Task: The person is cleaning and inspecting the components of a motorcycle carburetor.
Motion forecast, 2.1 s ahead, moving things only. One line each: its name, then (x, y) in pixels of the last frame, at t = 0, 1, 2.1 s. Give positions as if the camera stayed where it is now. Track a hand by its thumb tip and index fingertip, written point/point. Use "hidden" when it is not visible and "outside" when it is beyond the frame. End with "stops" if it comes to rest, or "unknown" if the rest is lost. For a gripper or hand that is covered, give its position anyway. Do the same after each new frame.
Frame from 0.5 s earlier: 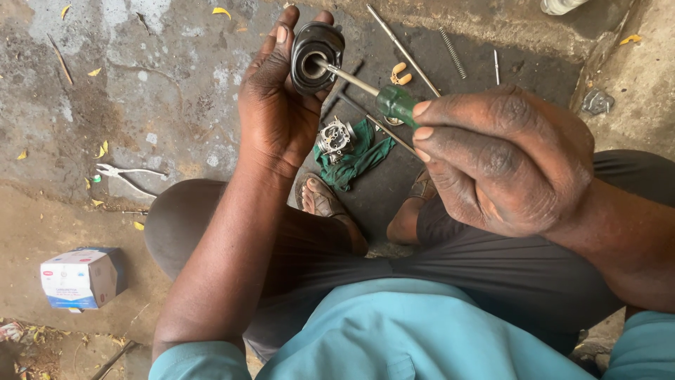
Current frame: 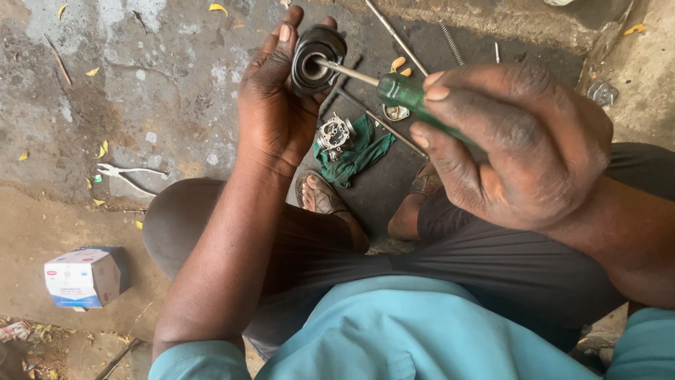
green-handled screwdriver: (397, 90) (401, 107) (406, 86)
left hand: (282, 35)/(298, 10) (292, 36)/(312, 15) (292, 33)/(313, 15)
right hand: (408, 134)/(428, 99) (414, 144)/(434, 137) (423, 119)/(433, 96)

